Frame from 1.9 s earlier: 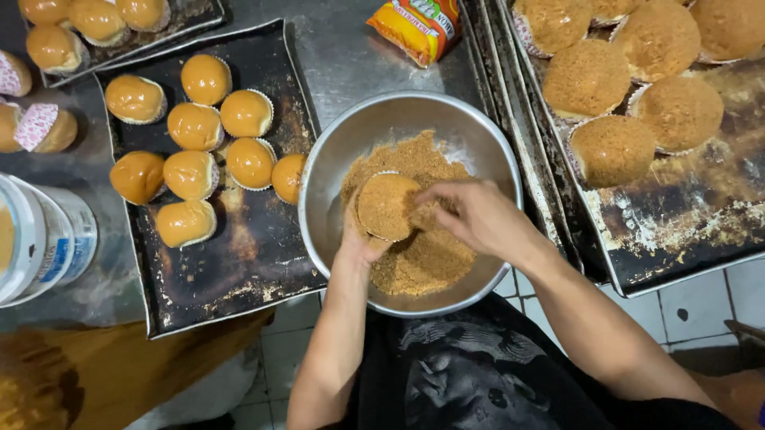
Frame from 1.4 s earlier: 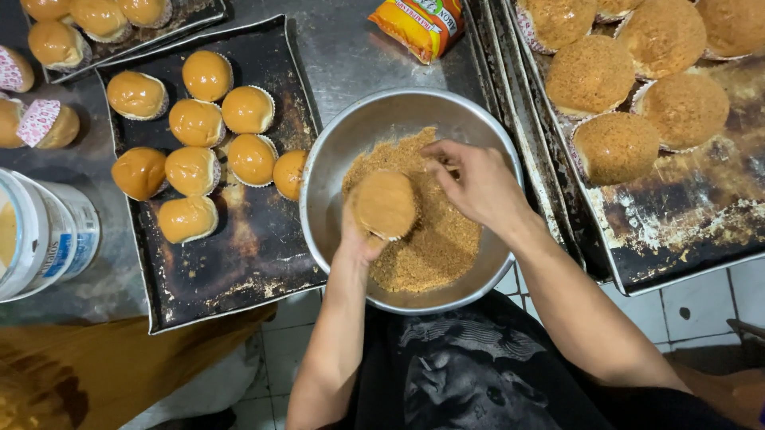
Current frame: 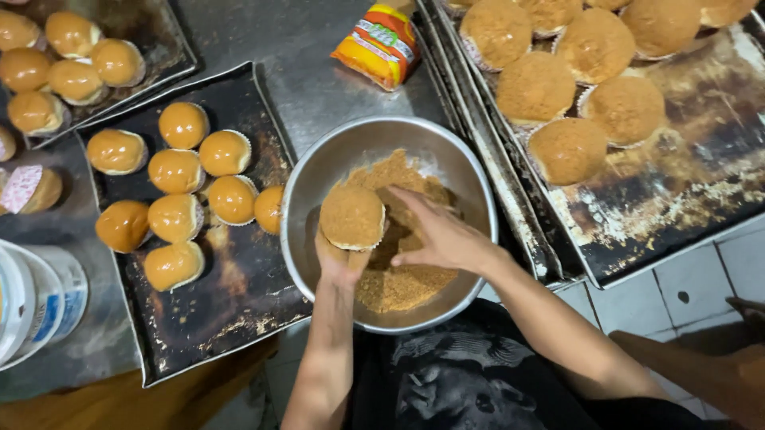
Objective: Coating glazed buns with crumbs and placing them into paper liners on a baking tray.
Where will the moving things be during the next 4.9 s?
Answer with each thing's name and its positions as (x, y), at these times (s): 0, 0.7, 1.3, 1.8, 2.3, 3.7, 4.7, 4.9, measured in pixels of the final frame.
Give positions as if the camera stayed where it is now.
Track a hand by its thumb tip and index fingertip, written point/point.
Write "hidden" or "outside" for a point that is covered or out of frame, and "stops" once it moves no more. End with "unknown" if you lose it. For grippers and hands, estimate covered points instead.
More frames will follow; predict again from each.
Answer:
bun in paper liner: (353, 216) (493, 177) (720, 67) hidden hidden (662, 90) stops
bun in paper liner: (173, 265) (173, 265) (173, 265) (173, 265) (177, 260) (342, 216) (349, 209) (355, 207)
left hand: (321, 208)/(347, 193) (377, 233)/(373, 210) (377, 231)/(371, 213) (223, 249)/(207, 239) (213, 256)/(132, 283) (297, 216)/(321, 199) (310, 223)/(334, 200) (315, 212)/(339, 197)
right hand: (388, 267)/(386, 185) (485, 222)/(517, 143) (677, 118)/(760, 55) unknown

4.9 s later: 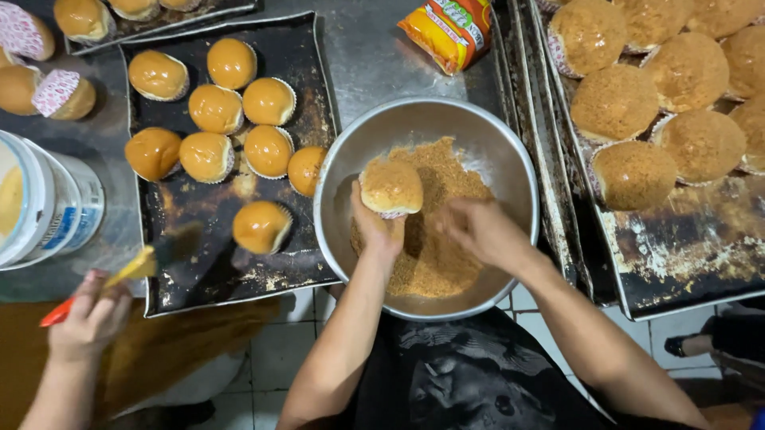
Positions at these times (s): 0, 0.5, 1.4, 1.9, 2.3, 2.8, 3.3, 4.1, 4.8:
bun in paper liner: (391, 186) (404, 194) (422, 213) (381, 193) (402, 197) (402, 202) (410, 202) (415, 199) outside
left hand: (352, 183)/(376, 173) (371, 186)/(394, 179) (403, 182)/(424, 180) (351, 186)/(374, 179) (373, 180)/(393, 174) (370, 188)/(391, 184) (381, 184)/(383, 180) (384, 180)/(410, 175) (409, 199)/(398, 182)
right hand: (450, 252)/(442, 238) (445, 176)/(434, 162) (460, 191)/(446, 179) (435, 293)/(449, 280) (451, 206)/(442, 197) (439, 220)/(432, 206) (444, 242)/(428, 236) (434, 246)/(456, 160) outside

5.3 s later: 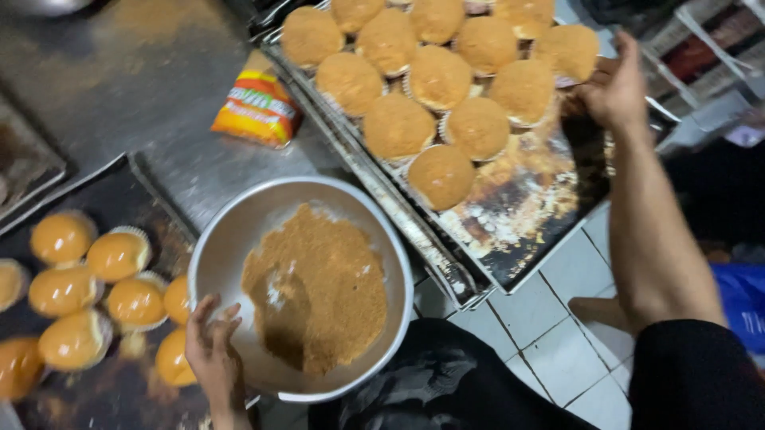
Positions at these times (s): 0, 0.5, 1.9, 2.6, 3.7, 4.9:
bun in paper liner: (176, 357) (176, 357) (221, 319) (262, 295) (269, 296) (256, 294)
left hand: (226, 315)/(211, 299) (188, 397)/(115, 417) (174, 348)/(196, 309) (224, 298)/(249, 276) (228, 289)/(267, 269) (219, 291)/(248, 273)
right hand: (574, 73)/(617, 25) (411, 193)/(407, 185) (344, 323)/(339, 313) (302, 282)/(284, 264) (295, 292)/(283, 273) (334, 350)/(318, 340)

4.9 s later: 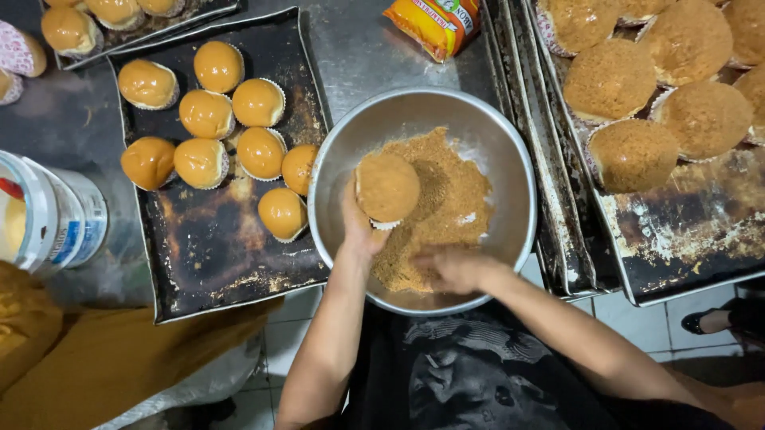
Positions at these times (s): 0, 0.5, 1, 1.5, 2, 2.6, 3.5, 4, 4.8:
bun in paper liner: (387, 188) (402, 206) (373, 194) (391, 199) (371, 187) (522, 195) (662, 228) stops
bun in paper liner: (282, 214) (282, 214) (282, 214) (282, 214) (282, 214) (282, 214) (282, 214) (282, 210) (264, 216)
left hand: (357, 168)/(383, 164) (384, 176)/(388, 179) (372, 179)/(368, 164) (367, 167)/(386, 167) (358, 168)/(374, 158) (437, 202)/(435, 188) (272, 231)/(214, 207) (309, 230)/(245, 203) (272, 250)/(222, 212)
right hand: (429, 272)/(414, 257) (443, 189)/(431, 174) (448, 244)/(449, 211) (433, 203)/(421, 193) (448, 232)/(456, 168) (539, 243)/(617, 163) (605, 228)/(629, 153) (352, 230)/(345, 196) (375, 262)/(366, 235)

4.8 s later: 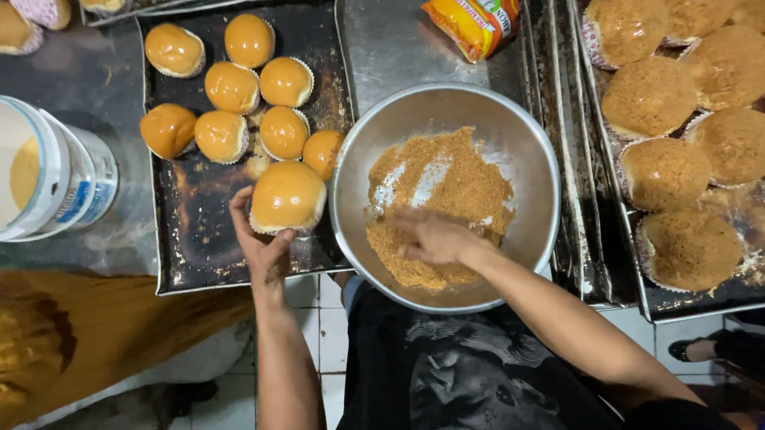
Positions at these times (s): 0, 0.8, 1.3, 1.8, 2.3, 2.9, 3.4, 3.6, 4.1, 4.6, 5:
bun in paper liner: (287, 198) (394, 184) (433, 194) (402, 179) (431, 195) (416, 192) (425, 195) (411, 188) (426, 197) (408, 190) (402, 187)
left hand: (294, 233)/(245, 190) (355, 167)/(371, 160) (404, 172)/(418, 171) (365, 173)/(390, 163) (394, 180)/(418, 174) (387, 163)/(413, 162) (404, 163)/(425, 167) (379, 166)/(401, 166) (398, 168)/(422, 166) (366, 176)/(390, 170) (370, 172)/(391, 166)
right hand: (393, 257)/(384, 228) (466, 234)/(462, 218) (454, 182)/(442, 171) (460, 277)/(455, 259) (470, 178)/(457, 162) (469, 244)/(456, 227) (481, 189)/(468, 166) (472, 246)/(473, 229) (463, 192)/(456, 179) (470, 203)/(460, 178) (465, 251)/(456, 251)

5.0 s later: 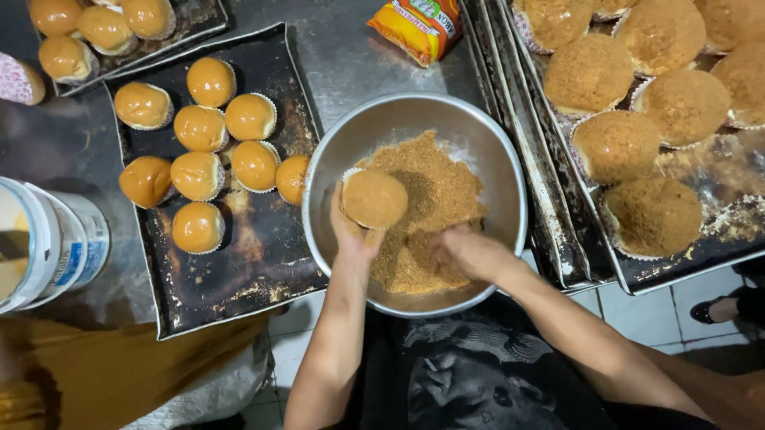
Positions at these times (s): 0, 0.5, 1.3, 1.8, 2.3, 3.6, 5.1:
bun in paper liner: (374, 199) (403, 203) (493, 201) (737, 181) hidden (697, 176) (697, 176)
bun in paper liner: (197, 227) (197, 227) (197, 227) (197, 227) (197, 227) (201, 253) (381, 197)
left hand: (339, 191)/(360, 181) (393, 178)/(393, 167) (395, 209)/(384, 209) (385, 210)/(376, 189) (245, 254)/(216, 255) (179, 269)/(181, 252) (344, 189)/(371, 174)
right hand: (439, 254)/(432, 254) (429, 246)/(432, 168) (508, 240)/(566, 154) (735, 209)/outside unknown

